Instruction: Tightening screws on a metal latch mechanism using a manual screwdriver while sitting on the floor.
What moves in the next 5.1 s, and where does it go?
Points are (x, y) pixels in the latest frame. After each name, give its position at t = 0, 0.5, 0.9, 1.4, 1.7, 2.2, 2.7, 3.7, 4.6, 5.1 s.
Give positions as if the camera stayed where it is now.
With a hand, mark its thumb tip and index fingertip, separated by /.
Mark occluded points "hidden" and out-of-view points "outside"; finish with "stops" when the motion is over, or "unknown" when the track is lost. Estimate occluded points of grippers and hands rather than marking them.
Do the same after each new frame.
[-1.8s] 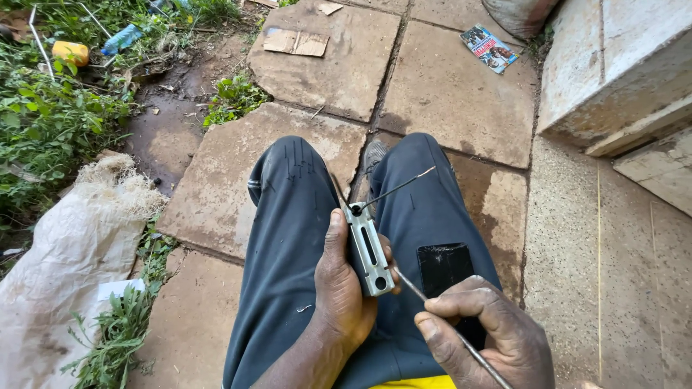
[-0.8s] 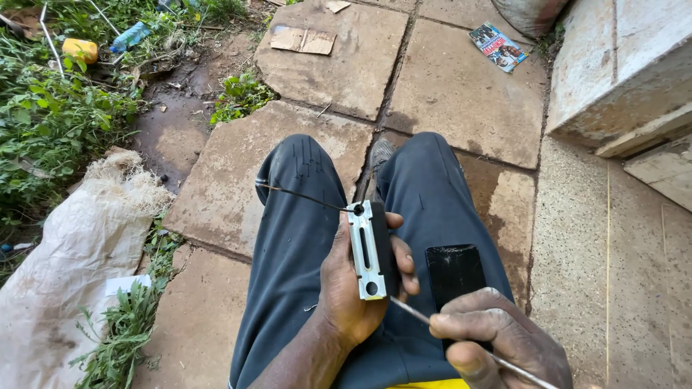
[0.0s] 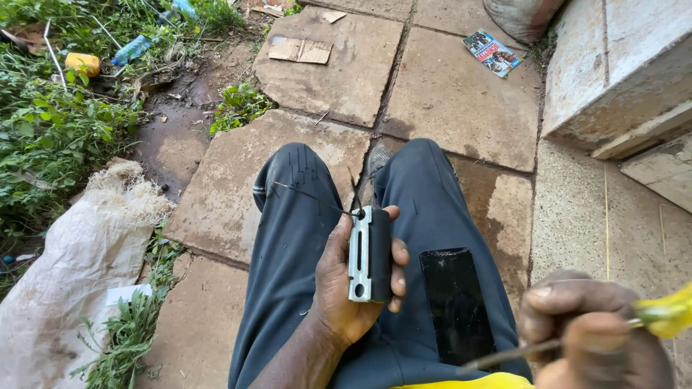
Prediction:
black cylindrical latch mechanism with metal bracket and wires: (370, 254) (375, 257) (372, 254) (373, 255) (377, 256) (370, 248) (363, 233) (371, 263) (367, 265) (366, 282)
yellow-handled flathead screwdriver: (600, 330) (582, 332) (515, 338) (530, 312) (512, 315) (527, 293) (535, 304) (555, 303) (515, 300) (564, 295)
left hand: (339, 217)/(395, 208) (343, 220)/(397, 206) (342, 223)/(389, 205) (346, 227)/(371, 217) (352, 224)/(369, 211) (388, 241)/(368, 201) (395, 250)/(367, 209) (311, 220)/(369, 212) (322, 216)/(358, 215) (334, 217)/(381, 226)
right hand: (581, 322)/(541, 314) (540, 343)/(516, 297) (519, 342)/(474, 287) (528, 323)/(511, 306) (519, 338)/(491, 281) (552, 316)/(528, 274) (570, 320)/(534, 284) (608, 294)/(563, 286) (531, 336)/(516, 286) (601, 275)/(577, 272)

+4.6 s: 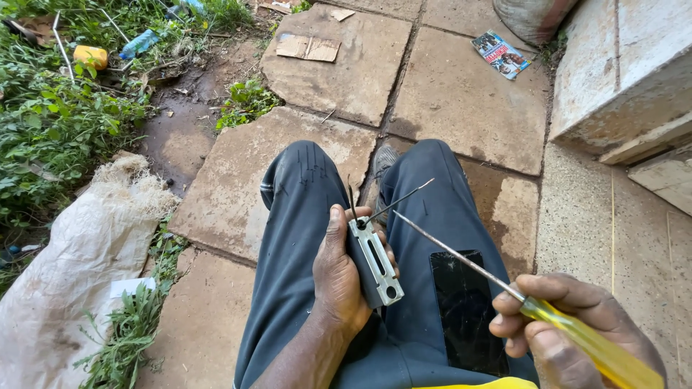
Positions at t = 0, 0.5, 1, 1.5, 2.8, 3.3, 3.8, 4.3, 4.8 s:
black cylindrical latch mechanism with metal bracket and wires: (374, 261) (374, 279) (375, 267) (375, 268) (375, 270) (376, 268) (395, 270) (382, 275) (387, 267)
yellow-handled flathead screwdriver: (524, 300) (577, 297) (580, 301) (571, 314) (493, 350) (532, 345) (525, 326) (514, 329) (499, 332)
left hand: (330, 211)/(366, 211) (342, 212)/(390, 223) (335, 211)/(377, 217) (324, 212)/(374, 218) (319, 212)/(379, 218) (325, 212)/(381, 218) (363, 235)/(377, 209) (352, 226)/(386, 220) (370, 254)/(372, 207)
right hand: (540, 337)/(525, 286) (617, 278)/(591, 274) (615, 283)/(594, 275) (571, 321)/(546, 279) (468, 360)/(454, 326) (499, 336)/(476, 315) (544, 348)/(487, 287) (519, 349)/(481, 309) (473, 338)/(471, 304)

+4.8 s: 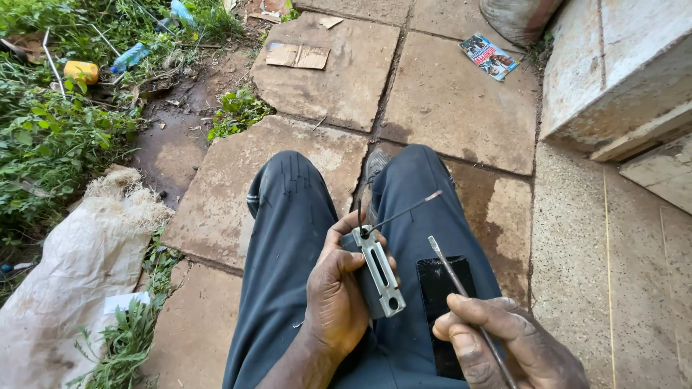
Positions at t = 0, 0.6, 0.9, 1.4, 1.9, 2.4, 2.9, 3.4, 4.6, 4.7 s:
yellow-handled flathead screwdriver: (486, 335) (496, 346) (484, 344) (518, 335) (524, 346) (530, 349) (553, 347) (487, 358) (448, 361) (443, 364)
left hand: (358, 260)/(359, 213) (347, 243)/(377, 213) (351, 243)/(387, 221) (361, 245)/(381, 216) (350, 242)/(385, 220) (356, 239)/(382, 223) (348, 236)/(382, 224) (354, 236)/(382, 219) (324, 228)/(381, 225) (328, 230)/(383, 226)
right hand: (460, 342)/(457, 308) (464, 347)/(456, 320) (453, 339)/(452, 314) (470, 335)/(480, 310) (503, 339)/(523, 320) (510, 343)/(514, 310) (521, 339)/(527, 302) (448, 342)/(443, 318) (434, 362)/(450, 364) (424, 365)/(442, 375)

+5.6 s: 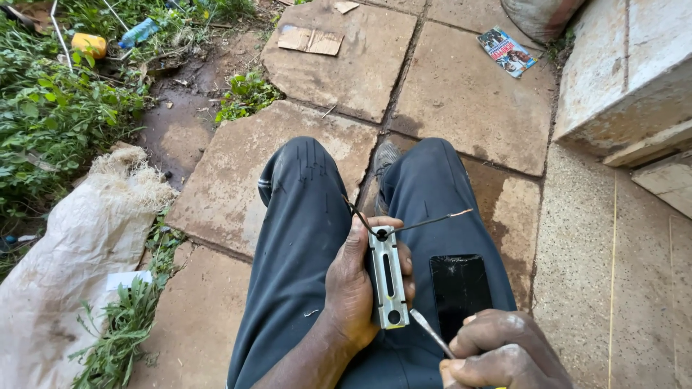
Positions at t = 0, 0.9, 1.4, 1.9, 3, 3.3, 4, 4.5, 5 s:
black cylindrical latch mechanism with metal bracket and wires: (387, 277) (377, 275) (370, 282) (367, 304) (373, 302) stops
yellow-handled flathead screwdriver: (458, 365) (528, 326) (475, 365) (434, 361) (412, 345) (411, 344) (411, 343) (407, 345) (407, 340)
left hand: (350, 217)/(398, 222) (333, 218)/(381, 219) (326, 230)/(372, 227) (318, 251)/(363, 247) (325, 250)/(370, 246) stops
right hand: (435, 359)/(460, 377) (526, 339)/(540, 328) outside/(511, 376) (473, 358)/(472, 352) (435, 341)/(430, 339) (431, 342)/(427, 343) (430, 341)/(421, 347) (434, 337)/(426, 329) (418, 340)/(419, 335)

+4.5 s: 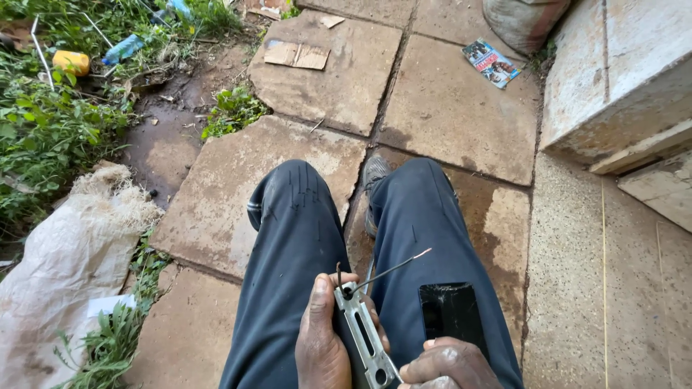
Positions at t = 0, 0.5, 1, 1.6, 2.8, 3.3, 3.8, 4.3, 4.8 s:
black cylindrical latch mechanism with metal bracket and wires: (363, 336) (361, 332) (359, 334) (352, 340) (347, 340) (350, 344) (353, 337) (350, 334) (356, 338)
yellow-handled flathead screwdriver: (398, 376) (397, 372) (395, 374) (419, 387) hidden hidden outside (572, 341) (617, 373)
left hand: (313, 280)/(356, 275) (312, 280)/(354, 275) (310, 281)/(352, 275) (300, 280)/(356, 277) (310, 269)/(365, 274) (324, 274)/(370, 276) (320, 270)/(373, 275) (310, 269)/(371, 275) (322, 271)/(379, 283)
right hand: (425, 366)/(418, 358) (409, 372)/(410, 367) (398, 380)/outside outside unknown

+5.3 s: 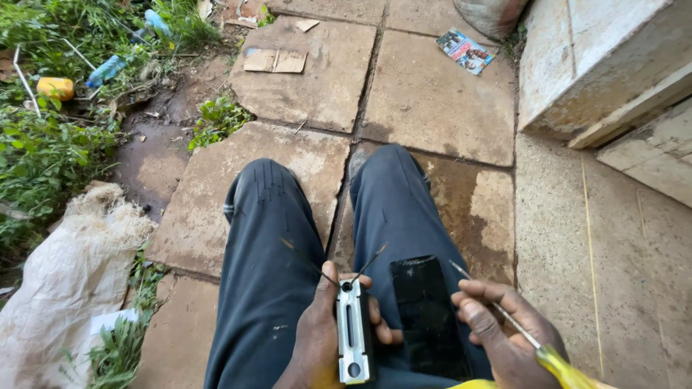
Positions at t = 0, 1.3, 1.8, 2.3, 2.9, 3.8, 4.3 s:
black cylindrical latch mechanism with metal bracket and wires: (354, 330) (329, 305) (326, 307) (326, 309) (323, 304) (282, 314) (293, 314)
yellow-handled flathead screwdriver: (530, 339) (417, 351) (434, 361) (458, 376) (461, 377) (393, 351) (396, 351)
left hand: (319, 269)/(367, 281) (277, 250)/(331, 245) (270, 255)/(325, 244) (279, 262)/(324, 251) (277, 259)/(314, 244) (263, 302)/(256, 272) (281, 334)/(286, 281)
right hand: (470, 309)/(467, 291) (449, 330)/(461, 358) unknown

